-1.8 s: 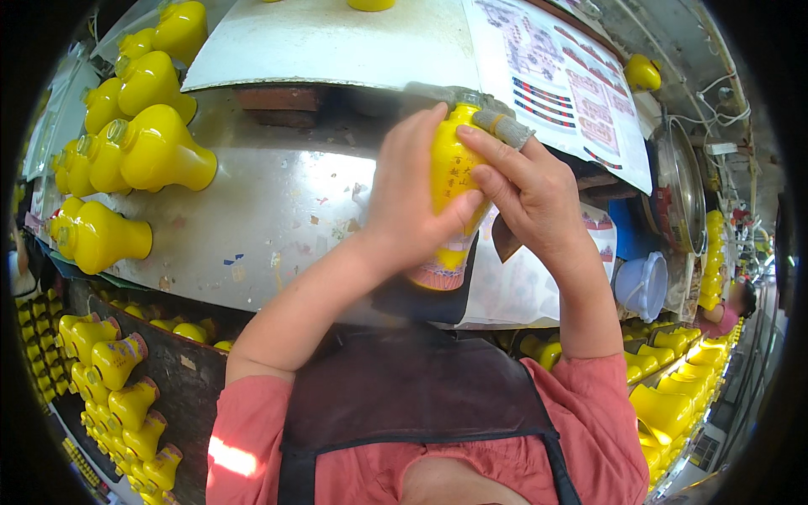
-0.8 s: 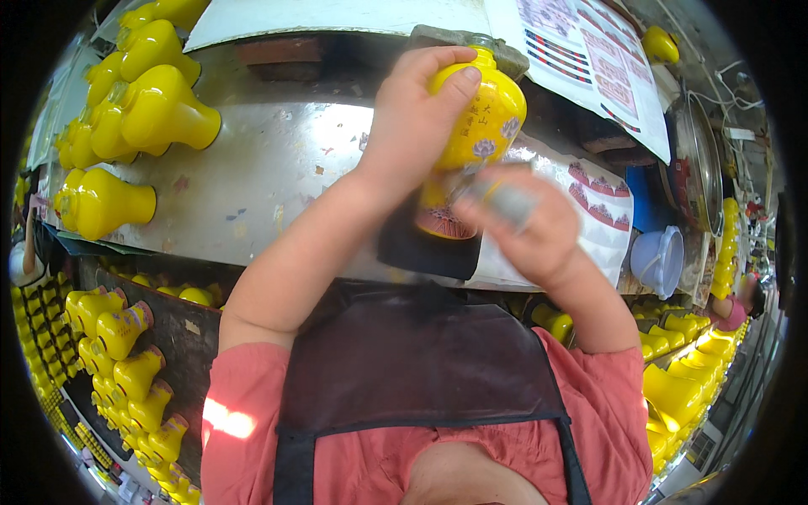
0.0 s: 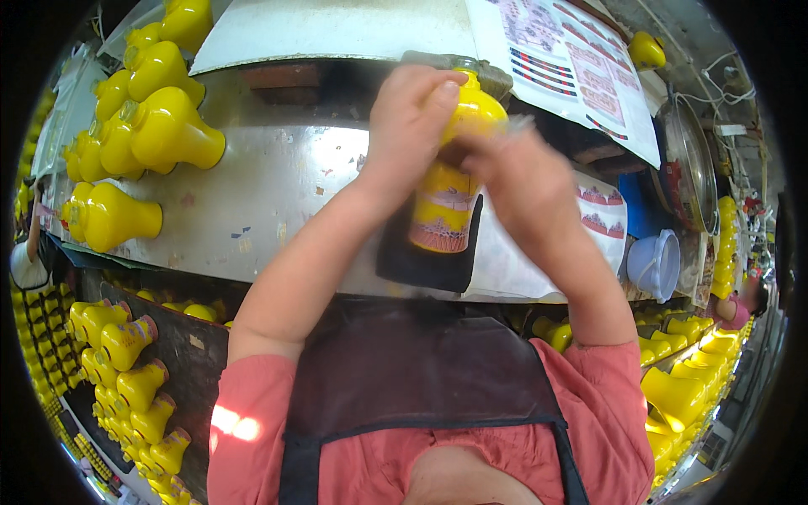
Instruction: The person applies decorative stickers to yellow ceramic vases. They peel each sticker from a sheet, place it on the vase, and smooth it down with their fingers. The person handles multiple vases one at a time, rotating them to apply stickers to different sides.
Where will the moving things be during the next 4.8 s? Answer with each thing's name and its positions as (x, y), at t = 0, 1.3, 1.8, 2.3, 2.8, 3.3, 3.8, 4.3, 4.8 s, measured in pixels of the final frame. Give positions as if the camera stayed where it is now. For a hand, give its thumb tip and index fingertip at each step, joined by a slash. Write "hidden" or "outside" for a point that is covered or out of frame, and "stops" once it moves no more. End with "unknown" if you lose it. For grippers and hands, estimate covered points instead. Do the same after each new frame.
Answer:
yellow ceramic vase with floral decals: (456, 158) (452, 160) (446, 160) (444, 158) (439, 158) (443, 154) stops
flat brown scraper: (460, 150) (505, 115) (475, 168) (457, 229) (503, 135) (500, 155) (514, 128) (514, 122) (516, 150)
left hand: (450, 87)/(457, 84) (442, 87)/(448, 75) (437, 83)/(439, 77) (405, 77)/(429, 83) (445, 195)/(404, 119) (445, 245)/(426, 155) (458, 232)/(428, 143) (458, 240)/(419, 140) (429, 116)/(417, 91)
right hand: (466, 167)/(454, 135) (502, 116)/(503, 100) (491, 185)/(485, 172) (474, 226)/(482, 225) (495, 147)/(512, 130) (509, 147)/(519, 125) (511, 129)/(531, 108) (516, 112)/(520, 94) (518, 117)/(500, 110)

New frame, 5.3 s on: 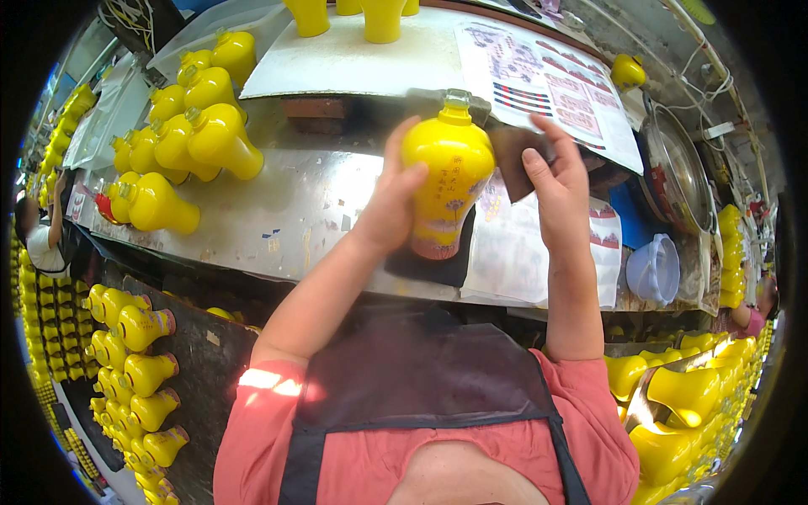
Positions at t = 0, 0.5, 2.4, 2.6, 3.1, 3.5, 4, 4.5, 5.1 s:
flat brown scraper: (518, 162) (471, 225) (448, 233) (509, 188) (488, 247) (488, 266) (488, 271) (482, 256) (493, 248)
left hand: (422, 163)/(422, 120) (420, 165)/(419, 119) (444, 234)/(425, 174) (437, 235)/(412, 165) (440, 245)/(408, 160) (450, 234)/(428, 165) (450, 236)/(437, 174) (431, 236)/(396, 153) (383, 147)/(400, 134)
right hand: (527, 150)/(531, 118) (461, 265)/(446, 249) (456, 232)/(443, 215) (511, 192)/(514, 171) (477, 204)/(469, 176) (484, 218)/(473, 175) (483, 216)/(469, 173) (473, 202)/(477, 163) (476, 192)/(475, 170)

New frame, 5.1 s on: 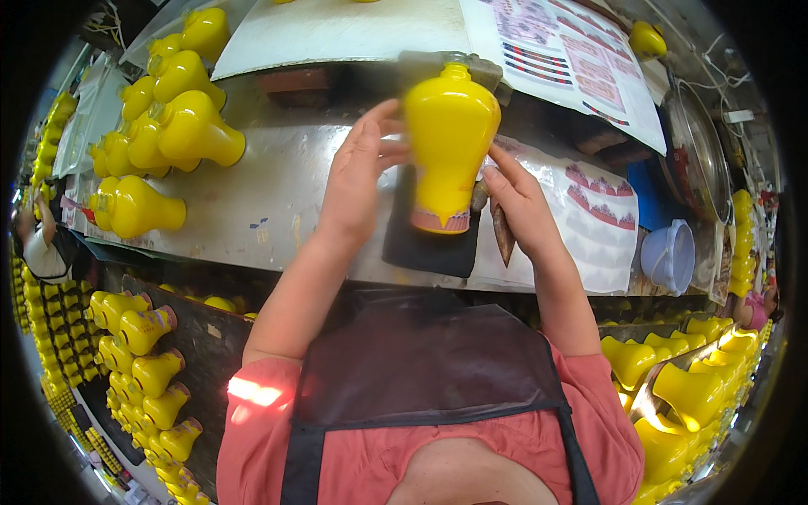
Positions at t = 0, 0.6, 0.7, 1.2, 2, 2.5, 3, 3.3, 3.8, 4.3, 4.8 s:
flat brown scraper: (502, 232) (499, 233) (500, 233) (495, 230) (493, 224) (490, 225) (489, 223) (493, 218) (546, 168) (568, 165) (572, 156)
left hand: (373, 122)/(393, 104) (387, 125)/(415, 113) (389, 125)/(416, 114) (431, 156)/(401, 107) (449, 171)/(403, 99) (457, 166)/(402, 104) (426, 124)/(422, 101) (443, 129)/(405, 92) (461, 153)/(406, 94) (468, 161)/(404, 94) (470, 163)/(407, 88)
right hand: (484, 170)/(482, 141) (497, 168)/(502, 134) (498, 167)/(502, 130) (483, 166)/(499, 122) (485, 162)/(504, 121) (487, 162)/(499, 121) (486, 166)/(495, 119) (487, 164)/(493, 117) (554, 117)/(555, 97) (584, 120)/(578, 102) (582, 109)/(572, 87)

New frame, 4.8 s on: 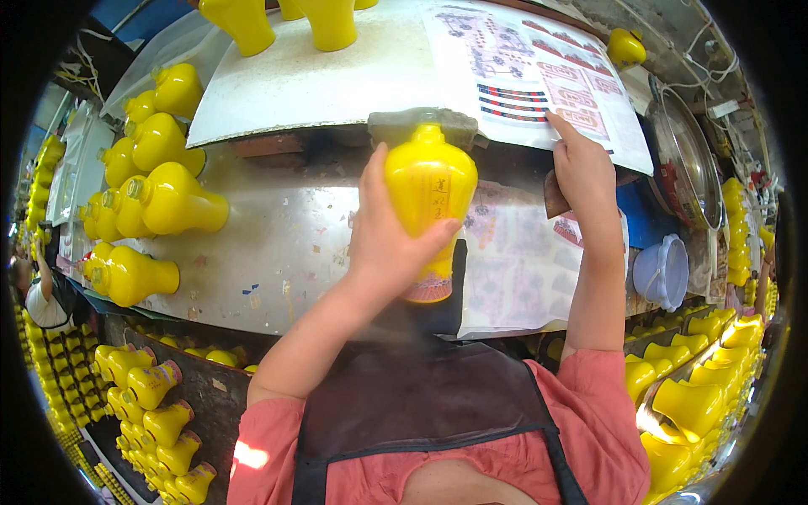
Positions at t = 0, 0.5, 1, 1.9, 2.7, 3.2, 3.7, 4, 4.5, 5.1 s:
flat brown scraper: (555, 193) (549, 218) (544, 191) (547, 345) (541, 365) (499, 268) (489, 283) (484, 280) (485, 228) (486, 214)
thin dark red-patterned sticker strip: (514, 117) (523, 125) (519, 126) (475, 324) (459, 331) (437, 199) (428, 210) (434, 212) (436, 163) (434, 150)
left hand: (449, 223)/(380, 149) (448, 224)/(379, 150) (450, 227)/(380, 152) (445, 346)/(435, 333) (413, 335)/(410, 335) (390, 206)/(387, 212) (358, 201)/(362, 199) (379, 201)/(388, 168) (397, 157)/(392, 153) (405, 141)/(396, 152)
right hand: (564, 143)/(552, 119) (562, 162)/(558, 159) (549, 139)/(538, 155) (508, 306)/(500, 303) (507, 330)/(498, 322) (479, 199)/(479, 205) (464, 210)/(470, 208) (459, 213)/(467, 211) (464, 155)/(467, 167) (462, 147)/(467, 157)

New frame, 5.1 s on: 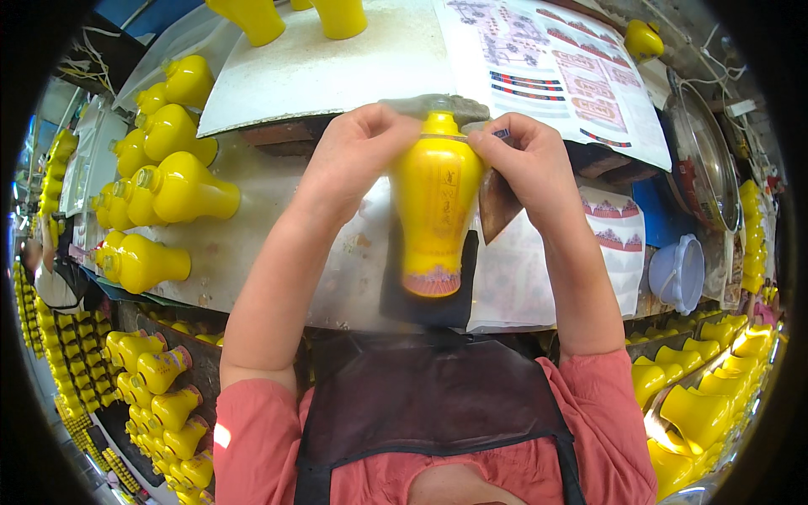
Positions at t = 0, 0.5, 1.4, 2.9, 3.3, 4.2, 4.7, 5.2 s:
yellow ceramic vase with floral decals: (436, 202) (449, 230) (449, 243) (447, 257) (447, 263) (443, 258) (440, 255) (444, 274)
flat brown scraper: (497, 205) (517, 261) (528, 271) (532, 283) (532, 285) (516, 291) (510, 290) (516, 306)
thin dark red-patterned sticker strip: (444, 138) (465, 179) (460, 205) (463, 228) (462, 229) (468, 212) (455, 218) (461, 249)
left hand: (415, 128)/(406, 140) (427, 166)/(416, 170) (425, 188)/(419, 183) (432, 185)/(440, 139) (416, 242)/(423, 211) (470, 191)/(460, 150) (435, 225)/(434, 152) (458, 235)/(445, 213)
right hand: (473, 134)/(478, 146) (495, 175)/(502, 182) (490, 196)/(493, 189) (485, 232)/(476, 189) (486, 233)/(473, 190) (479, 215)/(489, 206) (481, 207)/(487, 207) (486, 223)/(490, 218)

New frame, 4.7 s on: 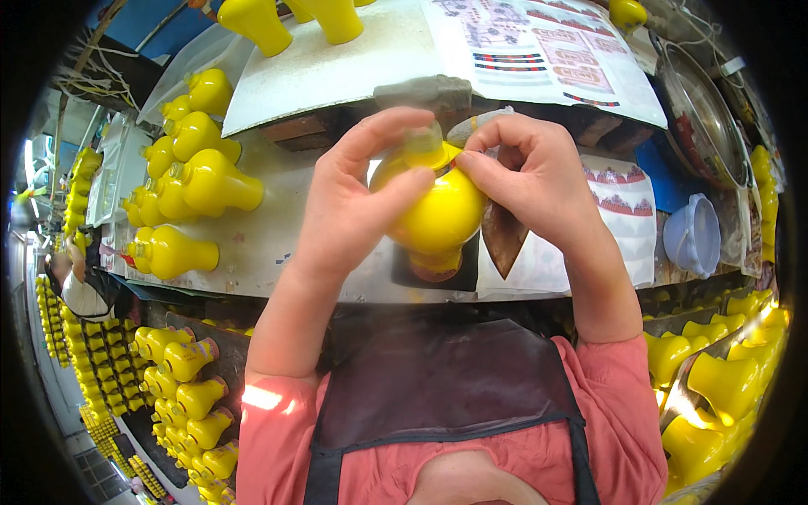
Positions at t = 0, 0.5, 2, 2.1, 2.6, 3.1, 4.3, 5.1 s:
yellow ceramic vase with floral decals: (432, 205) (433, 215) (416, 194) (414, 193) (415, 195) (422, 194) (416, 185) (416, 189)
flat brown scraper: (502, 235) (509, 248) (501, 187) (497, 188) (492, 196) (491, 202) (475, 199) (479, 196)
thin dark red-patterned sticker strip: (442, 170) (446, 191) (411, 170) (409, 169) (412, 166) (417, 153) (397, 140) (395, 147)
left hand: (423, 176)/(418, 117) (436, 173)/(423, 156) (390, 174)/(392, 117) (390, 172)/(390, 119) (394, 169)/(387, 124) (407, 157)/(387, 126) (379, 134)/(382, 97) (375, 138)/(384, 100)
right hand: (464, 158)/(472, 160) (468, 170)/(474, 167) (428, 150)/(426, 135) (425, 148)/(423, 134) (424, 151)/(420, 136) (426, 140)/(420, 133) (418, 126)/(420, 122) (414, 134)/(423, 125)

